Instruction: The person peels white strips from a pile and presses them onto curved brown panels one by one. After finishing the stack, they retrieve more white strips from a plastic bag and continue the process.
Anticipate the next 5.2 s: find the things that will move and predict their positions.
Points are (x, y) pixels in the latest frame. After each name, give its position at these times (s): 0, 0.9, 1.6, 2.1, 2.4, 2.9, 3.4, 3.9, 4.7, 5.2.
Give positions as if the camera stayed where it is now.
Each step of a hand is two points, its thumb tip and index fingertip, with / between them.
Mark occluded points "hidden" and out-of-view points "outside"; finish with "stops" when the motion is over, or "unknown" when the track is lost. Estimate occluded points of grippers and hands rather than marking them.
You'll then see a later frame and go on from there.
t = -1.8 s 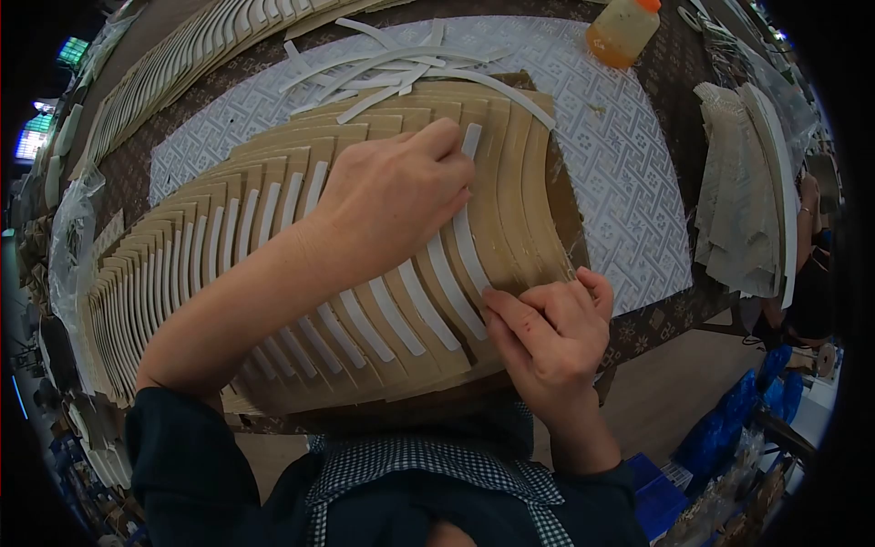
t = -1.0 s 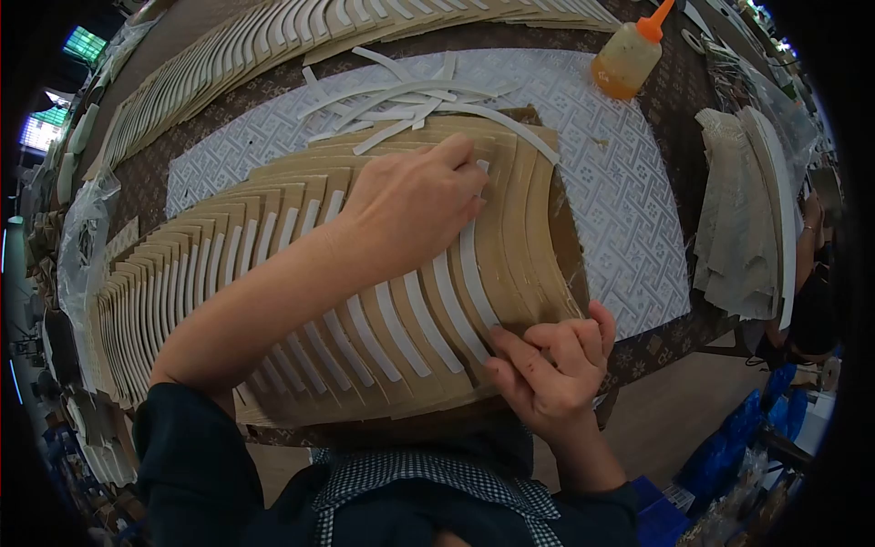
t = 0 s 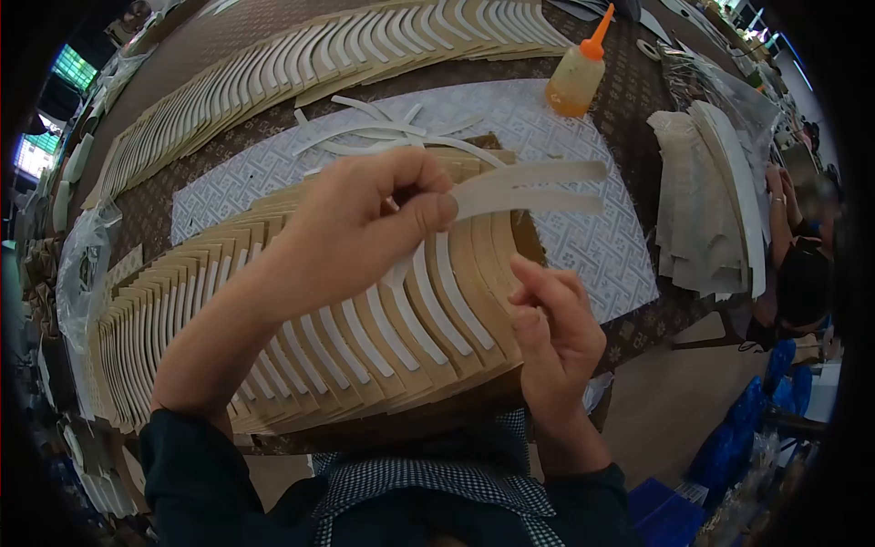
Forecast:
curved white strip: (479, 202) (460, 285) (463, 248) (470, 248) (472, 249) (470, 249) (469, 249) (469, 256) (470, 254) (475, 250)
curved white strip: (479, 183) (381, 173) (441, 145) (458, 150) (462, 151) (478, 158) (471, 187) (476, 192) (468, 188) (463, 172)
left hand: (446, 207)/(437, 211) (428, 189)/(428, 199) (466, 171)/(457, 171) (469, 171)/(456, 168) (469, 168)/(455, 164) (471, 169)/(462, 164) (467, 196)/(459, 182) (468, 201)/(460, 187) (466, 197)/(468, 176) (454, 189)/(446, 163)
right hand: (513, 314)/(510, 276) (505, 358)/(502, 335) (484, 306)/(494, 287) (493, 304)/(504, 283) (503, 305)/(513, 284) (510, 319)/(508, 300) (509, 323)/(504, 305) (506, 331)/(506, 311) (511, 345)/(513, 328) (534, 336)/(543, 333)

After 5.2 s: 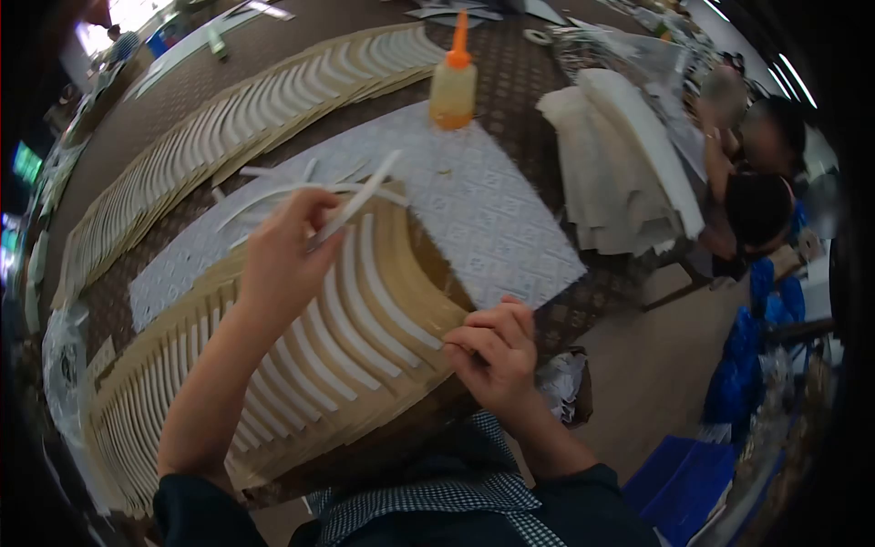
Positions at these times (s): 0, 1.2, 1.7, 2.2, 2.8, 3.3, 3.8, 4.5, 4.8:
curved white strip: (342, 216) (390, 277) (393, 270) (392, 270) (392, 276) (395, 279) (397, 281) (392, 273) (392, 273)
left hand: (338, 233)/(326, 212) (365, 201)/(368, 201) (380, 206)/(373, 206) (377, 201)/(374, 202) (385, 227)/(381, 214) (382, 254)/(378, 246) (382, 256)/(378, 248) (352, 198)/(352, 188) (343, 188)/(343, 180)
right hand: (451, 344)/(456, 339) (448, 336)/(457, 320) (423, 324)/(433, 303) (419, 324)/(429, 305) (434, 328)/(432, 314) (441, 329)/(435, 315) (448, 337)/(441, 317) (454, 340)/(453, 324) (461, 322)/(457, 308)

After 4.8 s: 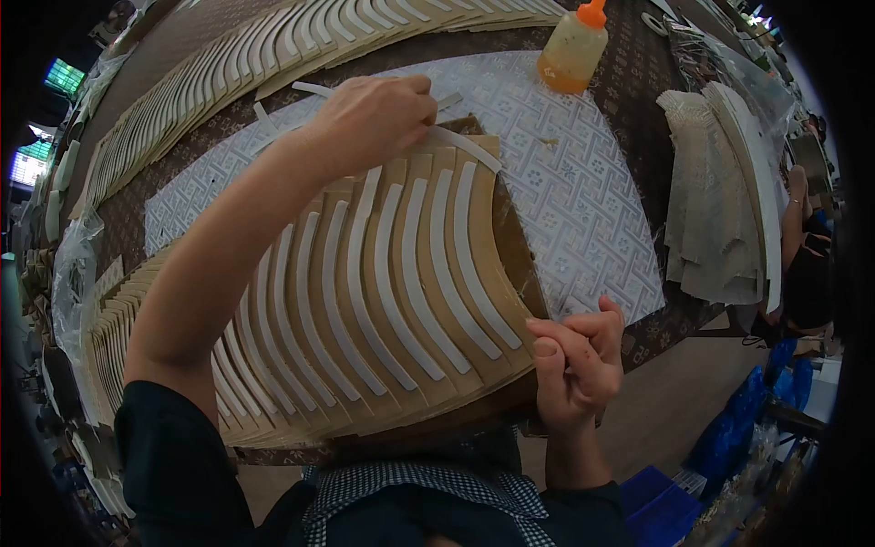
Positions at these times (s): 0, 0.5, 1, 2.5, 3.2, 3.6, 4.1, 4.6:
curved white strip: (437, 133) (440, 149) (446, 186) (493, 236) (492, 242) (496, 253) stops
left hand: (420, 129)/(422, 119) (381, 31)/(376, 18) (441, 137)/(448, 143) (486, 155)/(478, 151) (491, 151)/(483, 137) (482, 202)/(482, 187) (482, 204)/(479, 191) (484, 200)/(489, 175)
right hand: (535, 341)/(536, 325) (546, 344)/(549, 323) (507, 321)/(525, 278) (517, 334)/(540, 316) (533, 334)/(541, 323) (539, 336)/(543, 321) (537, 338)/(538, 319) (532, 351)/(537, 324)

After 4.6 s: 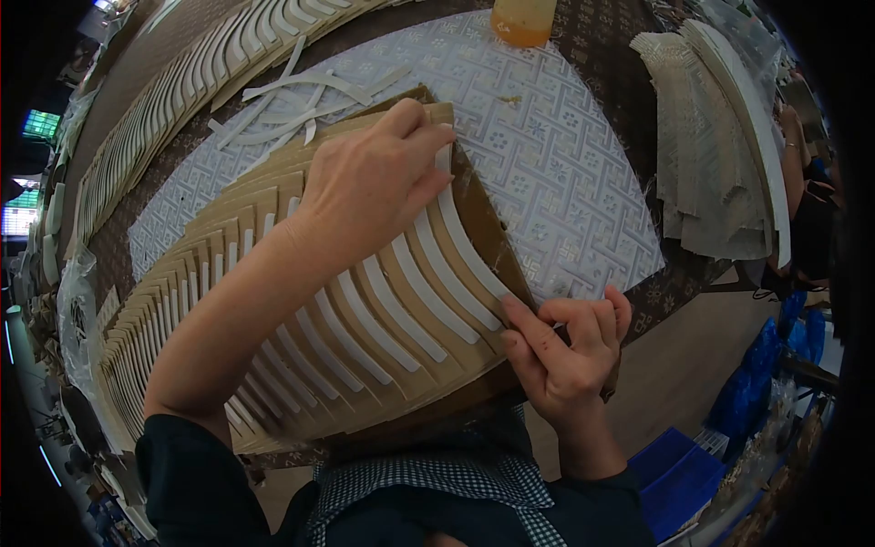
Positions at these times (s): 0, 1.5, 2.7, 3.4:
pile of white strips: (290, 105) (326, 81) (283, 92) (309, 87)
left hand: (438, 172)/(441, 144) (281, 97)/(286, 94) (259, 102)/(262, 100) (264, 105)/(267, 104)
right hand: (512, 332)/(516, 302) (538, 328)/(537, 320) (554, 346)/(561, 347) (544, 342)/(547, 341)

